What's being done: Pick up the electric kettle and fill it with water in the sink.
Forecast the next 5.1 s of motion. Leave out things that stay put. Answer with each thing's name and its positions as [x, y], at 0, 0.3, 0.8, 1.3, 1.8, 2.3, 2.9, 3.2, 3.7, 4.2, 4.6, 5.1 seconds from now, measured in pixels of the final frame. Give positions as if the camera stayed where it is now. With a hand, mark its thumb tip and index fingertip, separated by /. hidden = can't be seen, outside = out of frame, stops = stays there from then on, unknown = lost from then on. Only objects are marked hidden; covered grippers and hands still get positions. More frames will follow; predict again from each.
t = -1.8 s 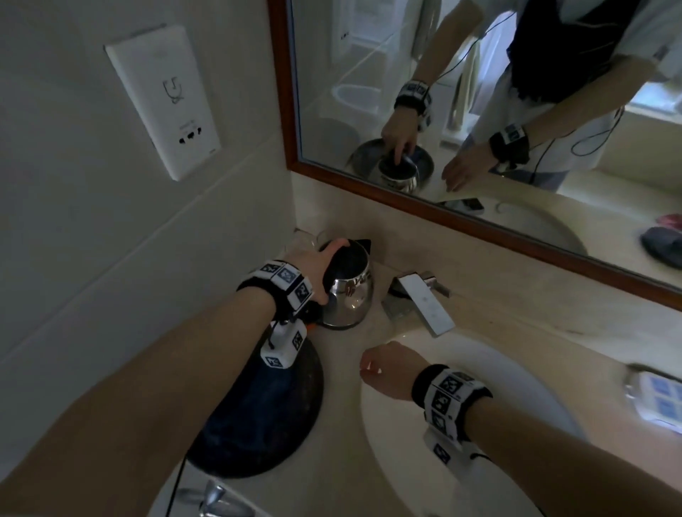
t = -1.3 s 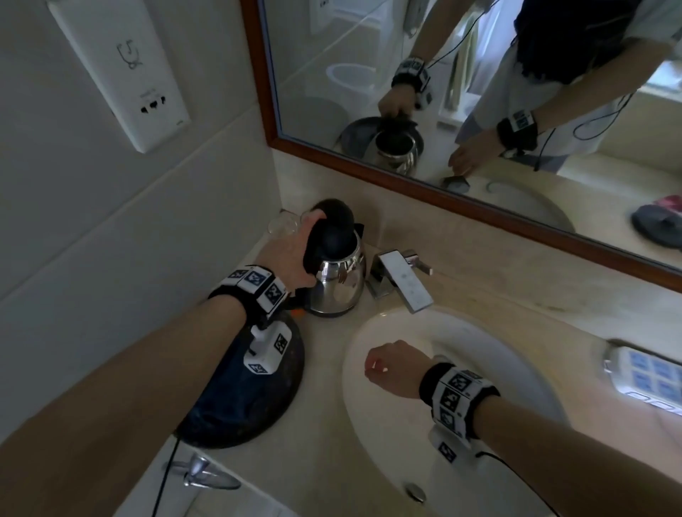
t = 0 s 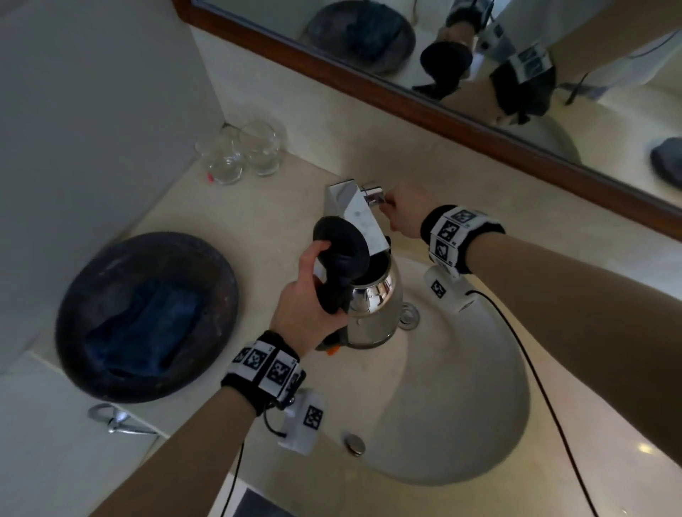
steel electric kettle: [365, 301] [372, 292] stops
left hand: [346, 308]/[327, 242] [350, 300]/[335, 233] [351, 299]/[331, 231] [355, 299]/[333, 230] [354, 299]/[328, 231] [353, 295]/[326, 229] [355, 295]/[328, 229] [355, 294]/[327, 228] [353, 296]/[327, 229] [351, 297]/[326, 231] stops
right hand: [383, 199]/[389, 218] [389, 198]/[395, 211] [392, 198]/[410, 217] [397, 204]/[403, 210] stops

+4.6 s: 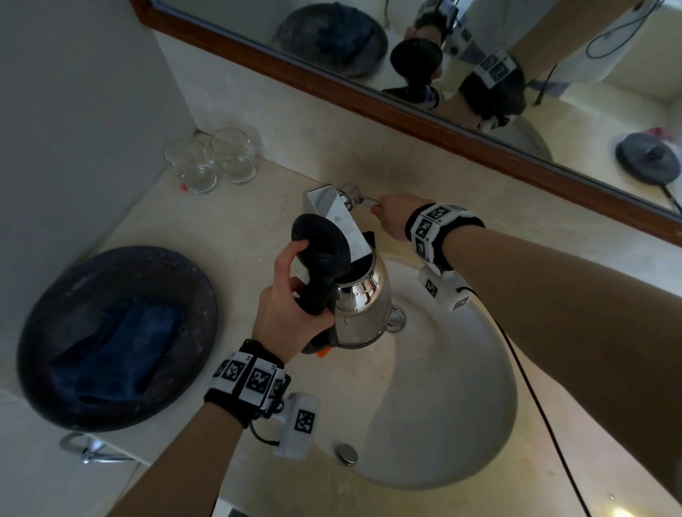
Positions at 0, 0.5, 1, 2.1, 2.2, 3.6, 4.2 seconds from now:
right hand: [376, 207]/[383, 213] [380, 209]/[383, 211] [377, 208]/[384, 214] [381, 210]/[383, 211] [379, 209]/[383, 211] [381, 212]/[383, 212] [368, 217]/[378, 226]

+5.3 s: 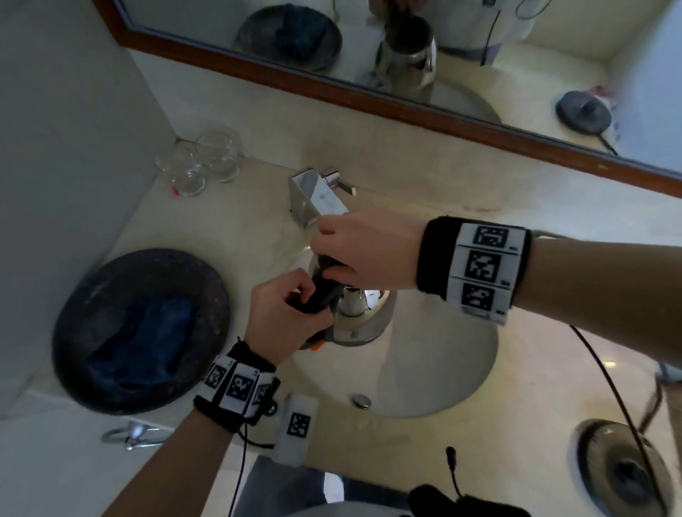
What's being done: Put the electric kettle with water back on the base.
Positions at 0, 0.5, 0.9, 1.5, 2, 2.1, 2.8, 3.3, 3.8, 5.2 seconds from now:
steel electric kettle: [354, 302] [364, 287] [376, 273] [416, 278] [566, 332] [607, 362] [673, 469] [663, 474] [666, 487] [652, 469]
left hand: [329, 311]/[305, 306] [333, 299]/[297, 306] [334, 296]/[293, 297] [383, 287]/[358, 250] [582, 362]/[559, 309] [657, 414]/[623, 352] outside outside outside outside
right hand: [323, 268]/[323, 250] [352, 233]/[347, 235] [437, 236]/[419, 232] [496, 273]/[485, 258] outside outside outside outside outside outside

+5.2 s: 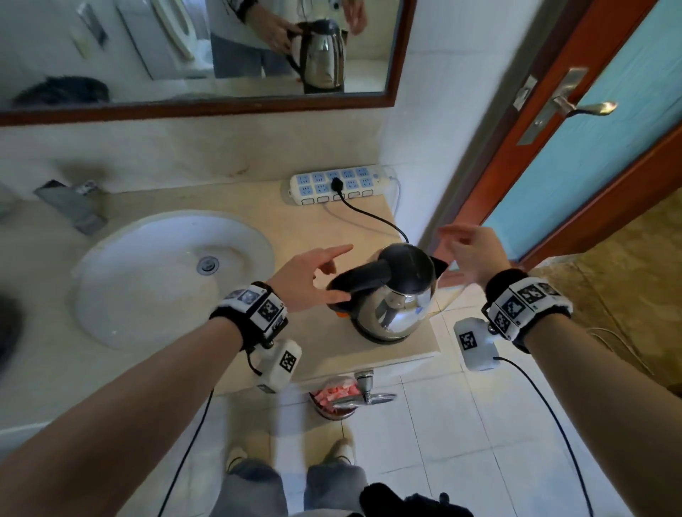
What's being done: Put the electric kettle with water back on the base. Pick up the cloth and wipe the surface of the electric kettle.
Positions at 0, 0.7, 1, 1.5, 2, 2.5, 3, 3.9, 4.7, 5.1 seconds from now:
steel electric kettle: [392, 294] [392, 294] [392, 294] [392, 294] [392, 294] [388, 300] [381, 284] [384, 279] [375, 281] [372, 281]
dark blue cloth: hidden outside outside outside [331, 241] [428, 308] [410, 304] [397, 324] [428, 284] [432, 277]
left hand: [348, 296]/[350, 245] outside outside outside [338, 207]/[338, 197] [428, 274]/[442, 267] [410, 253]/[419, 236] [417, 251]/[417, 242] [421, 253]/[423, 244] [421, 252]/[422, 240]
right hand: [447, 244]/[434, 232] outside outside outside [330, 188]/[325, 188] [449, 303]/[459, 298] [423, 303]/[449, 293] [422, 324]/[436, 317] [451, 270]/[446, 255] [448, 263]/[435, 255]

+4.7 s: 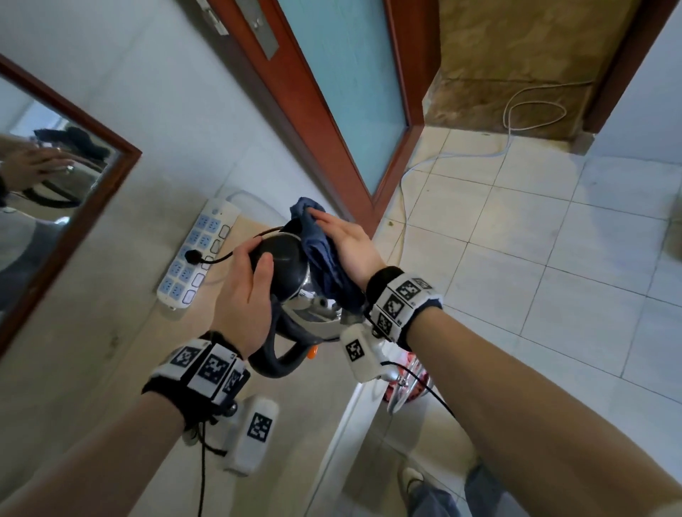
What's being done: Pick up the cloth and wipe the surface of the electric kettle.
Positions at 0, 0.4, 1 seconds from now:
dark blue cloth: [322, 256] [320, 245] [345, 300]
right hand: [321, 224]/[306, 217] [317, 220]/[302, 226] [349, 275]/[355, 248]

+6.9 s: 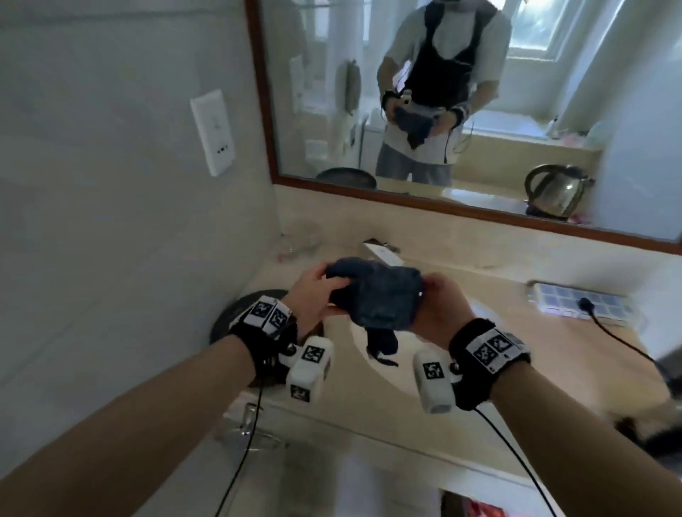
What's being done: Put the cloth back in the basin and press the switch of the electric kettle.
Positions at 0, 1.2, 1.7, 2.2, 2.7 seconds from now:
dark blue cloth: [377, 298] [260, 340] hidden hidden hidden
left hand: [350, 282]/[353, 271] [242, 316]/[237, 323] [560, 341]/[558, 338] outside [681, 431]/outside
right hand: [409, 279]/[385, 281] [281, 323]/[289, 316] [579, 389]/[574, 390] outside/[637, 466] [650, 506]/[628, 440]

